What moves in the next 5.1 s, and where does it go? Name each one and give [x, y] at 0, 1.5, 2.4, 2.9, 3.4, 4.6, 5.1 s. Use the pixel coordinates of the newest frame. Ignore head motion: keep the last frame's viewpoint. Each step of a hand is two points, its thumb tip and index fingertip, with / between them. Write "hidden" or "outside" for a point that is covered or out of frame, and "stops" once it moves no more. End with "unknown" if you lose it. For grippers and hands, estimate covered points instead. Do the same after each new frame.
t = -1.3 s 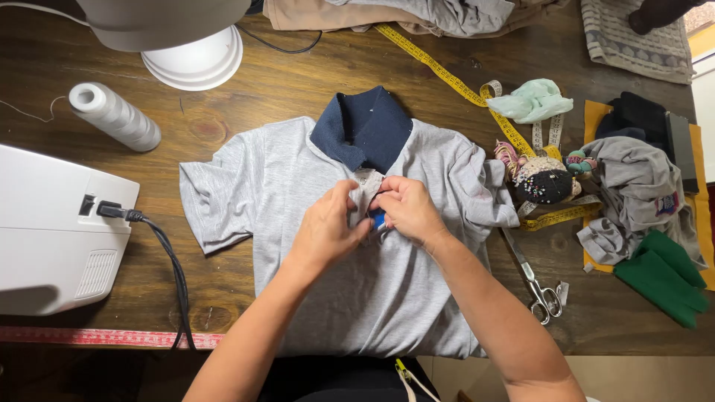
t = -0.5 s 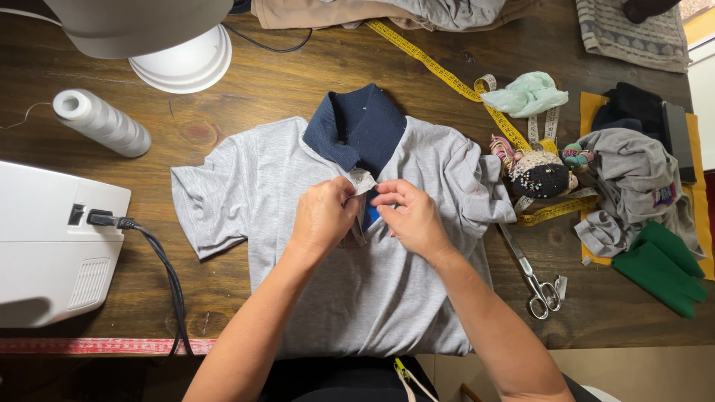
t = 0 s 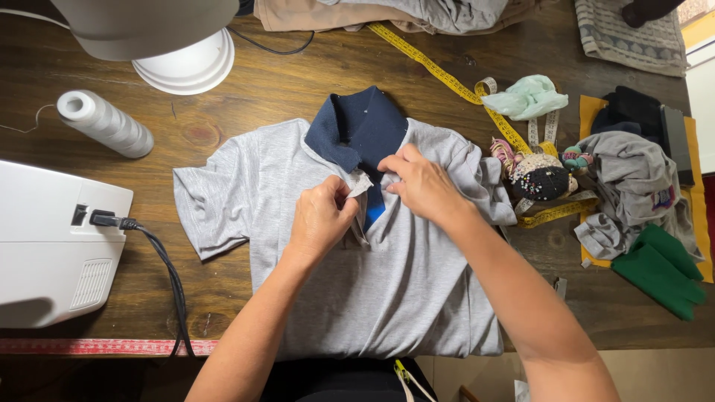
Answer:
left hand: [349, 201]/[344, 199] [363, 203]/[354, 191] [358, 189]/[351, 190] [348, 186]/[354, 175] [364, 197]/[359, 182] [358, 191]/[353, 185] [361, 182]/[357, 182]
right hand: [390, 189]/[382, 172] [378, 196]/[383, 178] [389, 182]/[381, 177] [395, 182]/[388, 176] [393, 179]/[387, 172] [389, 200]/[380, 196] [382, 193]/[376, 184]

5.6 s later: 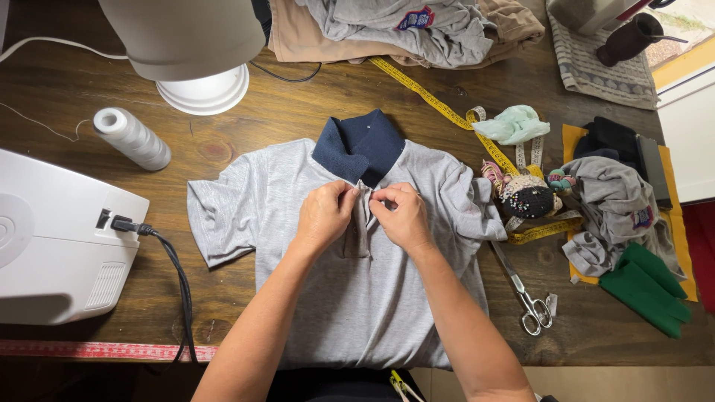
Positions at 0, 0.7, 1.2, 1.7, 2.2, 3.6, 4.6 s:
left hand: [355, 190]/[354, 197] [350, 197]/[356, 200] [358, 201]/[353, 201] [355, 201]/[350, 193] [356, 201]/[354, 189] [342, 256]/[347, 250] [347, 262]/[348, 266]
right hand: [371, 202]/[373, 197] [367, 213]/[371, 204] [370, 213]/[372, 209] [372, 198]/[374, 190] [369, 205]/[374, 180] [362, 254]/[363, 251] [368, 256]/[365, 250]

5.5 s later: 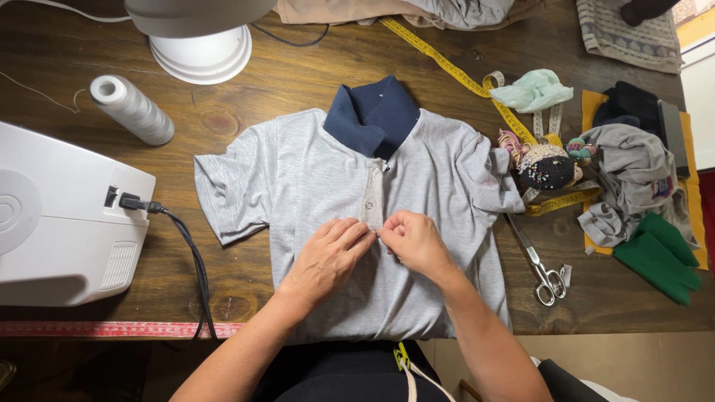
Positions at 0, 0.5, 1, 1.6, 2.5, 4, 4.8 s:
left hand: [360, 246]/[371, 240] [363, 247]/[374, 236] [385, 223]/[375, 210] [364, 220]/[373, 214] [377, 228]/[374, 223] [407, 111]/[395, 99] [389, 158]/[384, 99]
right hand: [381, 234]/[385, 236] [380, 171]/[381, 165] [394, 174]/[386, 149] [396, 178]/[395, 174] [399, 164]/[402, 158] [396, 167]/[398, 166] [396, 166]/[396, 161]

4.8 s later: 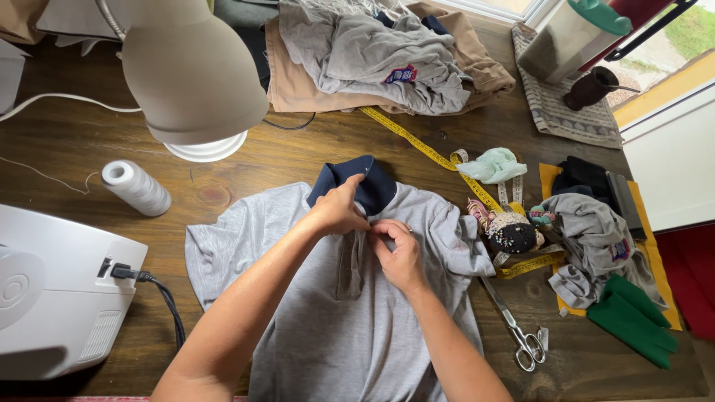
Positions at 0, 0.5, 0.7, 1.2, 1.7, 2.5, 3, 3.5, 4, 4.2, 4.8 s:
left hand: [364, 228]/[360, 175] [348, 223]/[357, 187] [348, 218]/[349, 186] [352, 254]/[342, 256] [348, 242]/[341, 247] [353, 259]/[351, 230] [355, 268]/[359, 233] [347, 249]/[357, 235] [362, 248]/[356, 248] [357, 238]/[349, 241] [353, 248]/[352, 240]
right hand: [371, 235]/[371, 231] [376, 243]/[365, 235] [375, 244]/[361, 234] [378, 246]/[360, 233] [380, 246]/[363, 234] [373, 247]/[362, 234] [377, 310]/[368, 291] [373, 328]/[367, 315] [353, 295]/[358, 294] [350, 291]/[363, 288] [348, 292]/[351, 292]

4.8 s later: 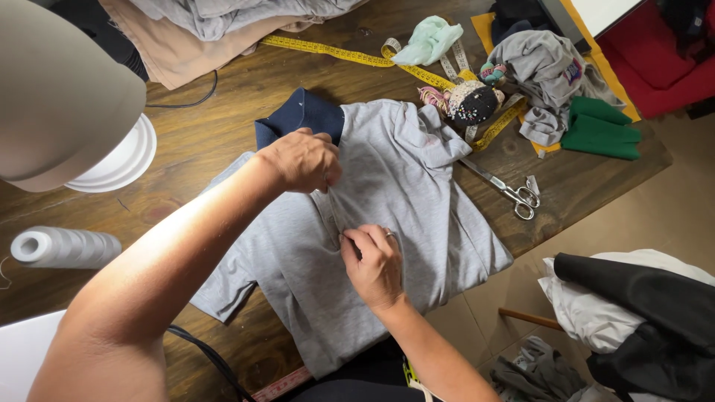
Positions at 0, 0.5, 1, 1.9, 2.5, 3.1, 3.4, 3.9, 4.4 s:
left hand: [328, 194]/[323, 186] [327, 187]/[324, 181] [324, 166]/[319, 161] [316, 180]/[309, 166] [311, 184]/[302, 175] [317, 184]/[309, 174] [315, 176]/[306, 174] [314, 197]/[314, 191] [352, 246]/[340, 220]
right hand: [344, 237]/[346, 235] [344, 229]/[352, 233] [344, 229]/[345, 225] [337, 170]/[330, 161] [322, 166]/[318, 163] [319, 167]/[317, 160] [341, 171]/[332, 165] [357, 234]/[352, 218] [363, 232]/[361, 232]

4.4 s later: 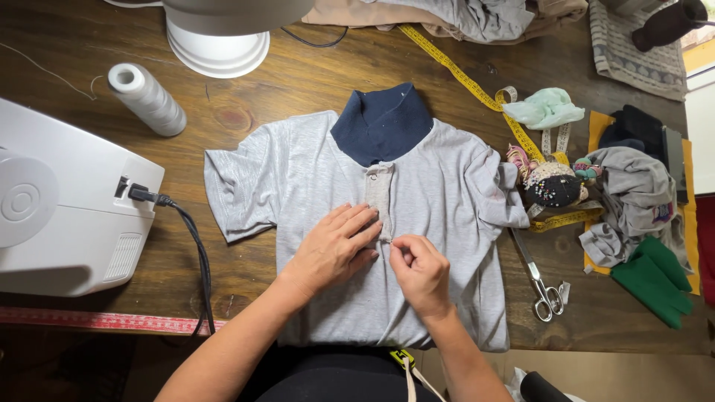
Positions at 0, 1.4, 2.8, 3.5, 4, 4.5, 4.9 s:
left hand: [379, 252]/[384, 223] [366, 251]/[370, 243] [367, 254]/[375, 239] [383, 271]/[383, 245] [396, 276]/[387, 241] [385, 328]/[358, 336] [368, 253]/[359, 234]
right hand: [396, 246]/[395, 245] [391, 234]/[389, 231] [396, 251]/[386, 243] [393, 299]/[384, 287] unknown

